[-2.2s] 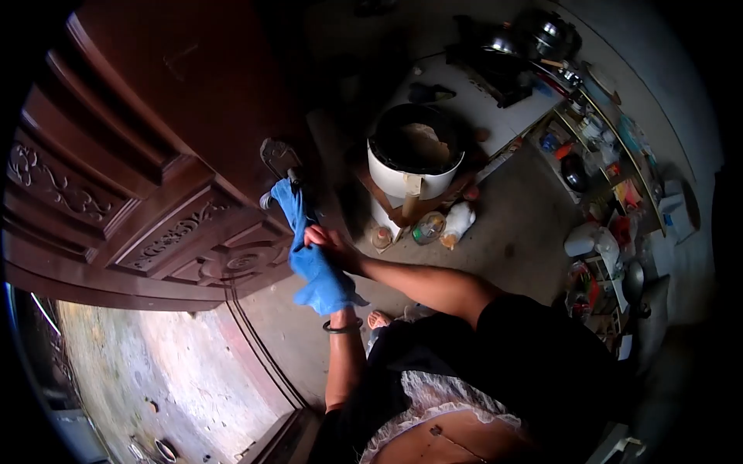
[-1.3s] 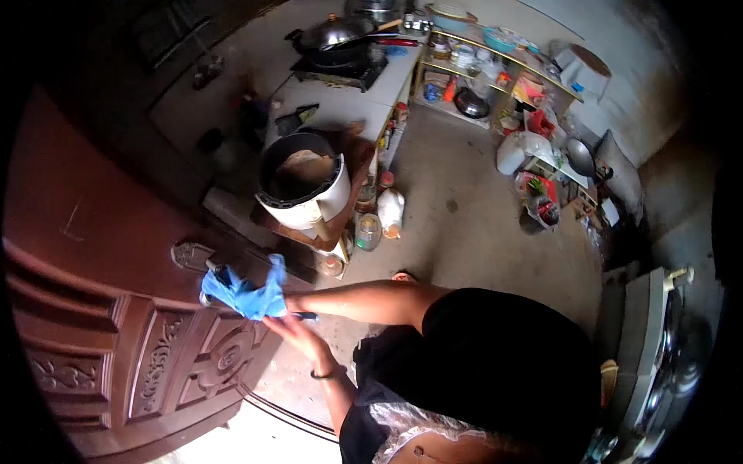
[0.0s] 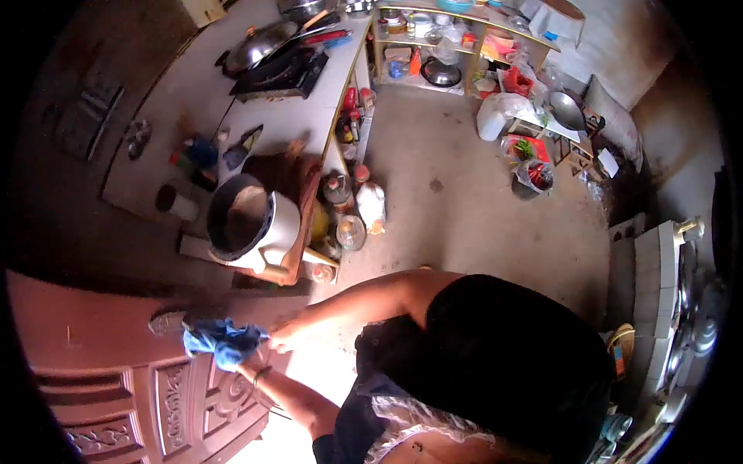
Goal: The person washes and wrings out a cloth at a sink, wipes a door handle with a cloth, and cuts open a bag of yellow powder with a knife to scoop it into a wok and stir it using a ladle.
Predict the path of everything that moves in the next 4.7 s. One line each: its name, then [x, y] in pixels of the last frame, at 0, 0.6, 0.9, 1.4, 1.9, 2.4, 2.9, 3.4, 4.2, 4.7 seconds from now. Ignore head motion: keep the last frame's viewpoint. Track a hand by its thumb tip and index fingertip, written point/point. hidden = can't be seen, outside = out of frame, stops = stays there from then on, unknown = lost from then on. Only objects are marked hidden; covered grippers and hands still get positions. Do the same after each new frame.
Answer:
light blue cloth: [221, 341] [240, 307] [240, 307] hidden hidden hidden hidden hidden hidden hidden
left hand: [216, 347]/[221, 352] [372, 281]/[374, 289] [363, 203]/[366, 212] [376, 137]/[376, 145] [382, 99]/[381, 101] [388, 15]/[384, 20] outside outside outside outside
right hand: [283, 349]/[279, 342] [485, 180]/[482, 182] [518, 61]/[508, 64] outside outside outside outside outside outside outside

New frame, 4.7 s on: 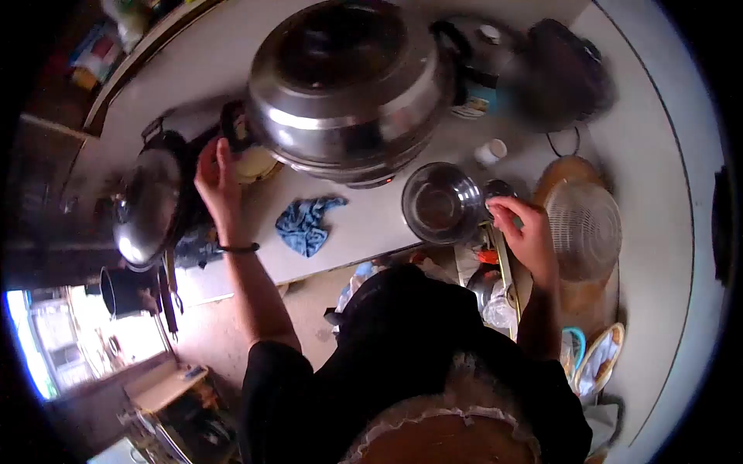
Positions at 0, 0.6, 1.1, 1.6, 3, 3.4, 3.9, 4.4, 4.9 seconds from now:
steel steamer pot with lid: [351, 84] [351, 84] [351, 84] [351, 84] [351, 84] [349, 85] [319, 144] [291, 327] [296, 318]
larger steel bowl: [441, 203] [441, 203] [441, 203] [445, 178] [457, 154] stops
left hand: [224, 147]/[223, 141] [324, 240]/[306, 219] [318, 248]/[293, 233] [284, 215]/[272, 208] [220, 111]/[234, 117] [215, 112]/[227, 124] [169, 228]/[185, 221] [221, 406]/[235, 396] [248, 385]/[260, 379]
right hand: [494, 213]/[492, 202] [446, 238]/[446, 230] [456, 237]/[457, 250] [468, 204]/[465, 210] [478, 55]/[479, 54] [462, 41]/[463, 37] [449, 47]/[448, 39] [356, 226]/[352, 206] [334, 235]/[330, 227]

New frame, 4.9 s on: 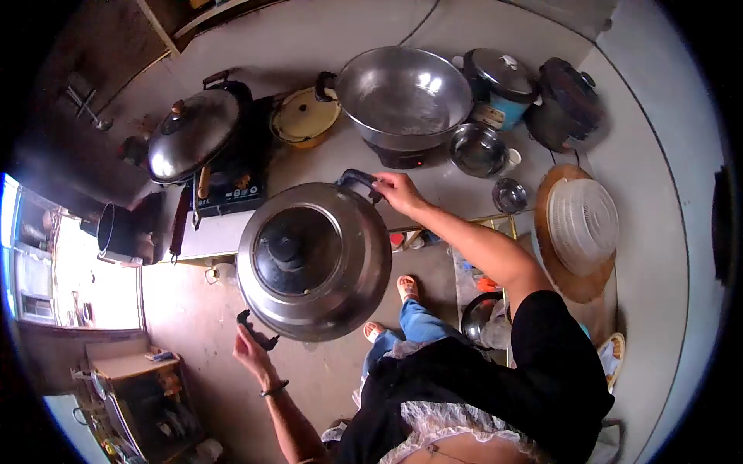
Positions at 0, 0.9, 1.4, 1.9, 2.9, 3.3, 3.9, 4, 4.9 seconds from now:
steel steamer pot with lid: [313, 261] [316, 221] [318, 214] stops
left hand: [238, 325]/[253, 325] [251, 276]/[264, 277] [250, 267]/[262, 270] [248, 264]/[262, 267] [288, 401]/[293, 401] [246, 398]/[249, 397] [221, 395]/[227, 397] [239, 405]/[245, 408] [160, 338]/[161, 346]
right hand: [372, 182]/[368, 177] [368, 160]/[369, 150] [402, 186]/[398, 181] [420, 242]/[413, 240] [276, 348]/[271, 348] [207, 369]/[205, 369] [104, 259]/[104, 259] [94, 232]/[94, 231] [77, 144]/[81, 137]

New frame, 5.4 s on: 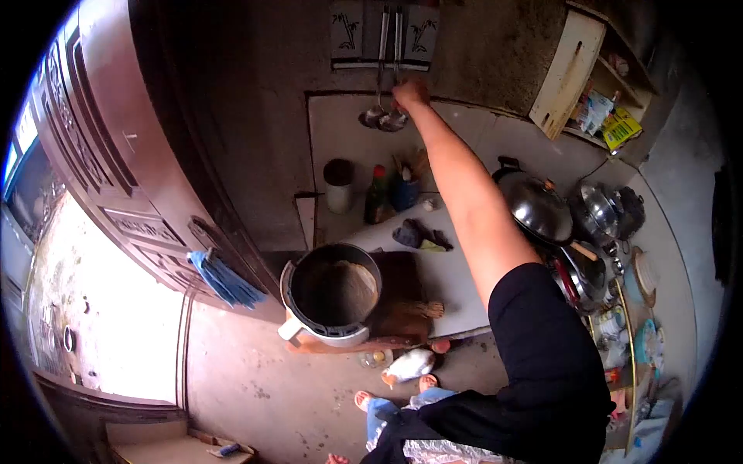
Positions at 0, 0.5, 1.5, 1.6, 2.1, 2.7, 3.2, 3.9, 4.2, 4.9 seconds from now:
long steel ladle: [395, 99] [428, 123] [631, 395] [618, 414] outside [603, 442] [610, 444] [583, 436] [584, 426] [601, 429]
left hand: [327, 427]/[335, 431] [323, 411]/[331, 416] [376, 424]/[373, 429] [386, 437]/[379, 441] [477, 396]/[467, 400] [519, 381]/[513, 381] [564, 381]/[561, 381] [604, 407]/[606, 404] [616, 389]/[619, 384] [615, 401]/[613, 398]
right hand: [395, 87]/[400, 88] [422, 101]/[428, 107] [629, 395]/[626, 397] [618, 413]/[613, 415] outside [606, 442]/[601, 445] [609, 447]/[605, 447] [586, 441]/[581, 443] [589, 428]/[584, 430] [600, 431]/[600, 434]

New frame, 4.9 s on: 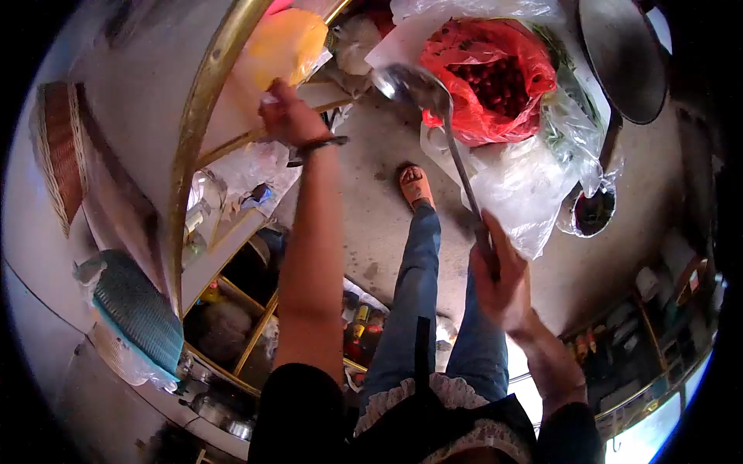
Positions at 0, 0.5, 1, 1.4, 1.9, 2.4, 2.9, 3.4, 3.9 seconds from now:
long steel ladle: [453, 151] [315, 90] [288, 58] [280, 48] [286, 79] [295, 74] [298, 79] [298, 69] [305, 77]
plastic bag of yellow powder: [282, 52] [279, 70] [268, 78] [266, 80] [268, 79] [273, 73] stops
left hand: [279, 80]/[277, 84] [299, 107]/[298, 110] [278, 106]/[282, 99] [287, 112]/[288, 104] [273, 113]/[275, 105] [267, 113]/[273, 106] [268, 115]/[274, 109] [272, 110]/[274, 103] [263, 112]/[269, 104]
right hand: [476, 256]/[487, 216] [380, 157]/[362, 112] [314, 110]/[316, 96] [299, 93]/[301, 85] [299, 95]/[316, 98] [290, 68]/[301, 91] [286, 72]/[302, 99] [299, 89]/[306, 87] [306, 76]/[314, 93]

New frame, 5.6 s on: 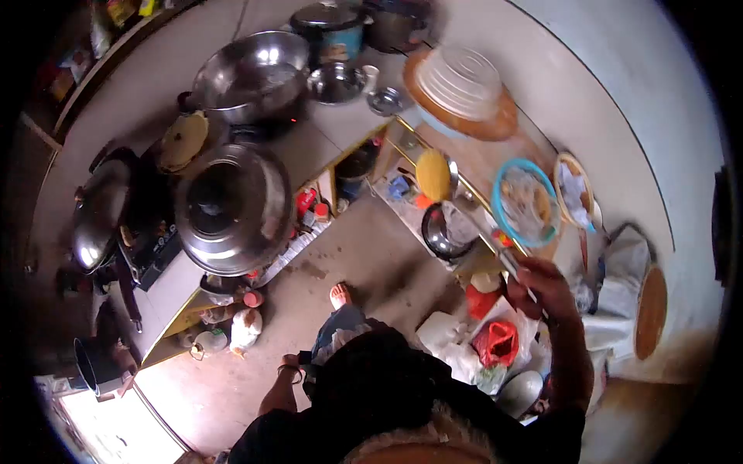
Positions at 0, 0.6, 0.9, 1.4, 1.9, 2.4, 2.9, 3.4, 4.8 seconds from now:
long steel ladle: [476, 226] [291, 25] [299, 17] [302, 18] [300, 18] [296, 19] [297, 10] [301, 17] [535, 367]
left hand: [302, 355]/[300, 356] [305, 342]/[312, 347] [329, 322]/[336, 326] [327, 318]/[336, 320] [319, 319]/[328, 322] [314, 320]/[323, 322] [314, 317]/[323, 320] [313, 313]/[322, 316] [345, 351]/[337, 352]
right hand: [519, 273]/[509, 259] [310, 21]/[306, 29] [322, 14]/[315, 20] [332, 10]/[324, 16] [330, 12]/[321, 15] [326, 15]/[318, 18] [327, 7]/[322, 10] [332, 8]/[323, 16] [530, 380]/[526, 376]

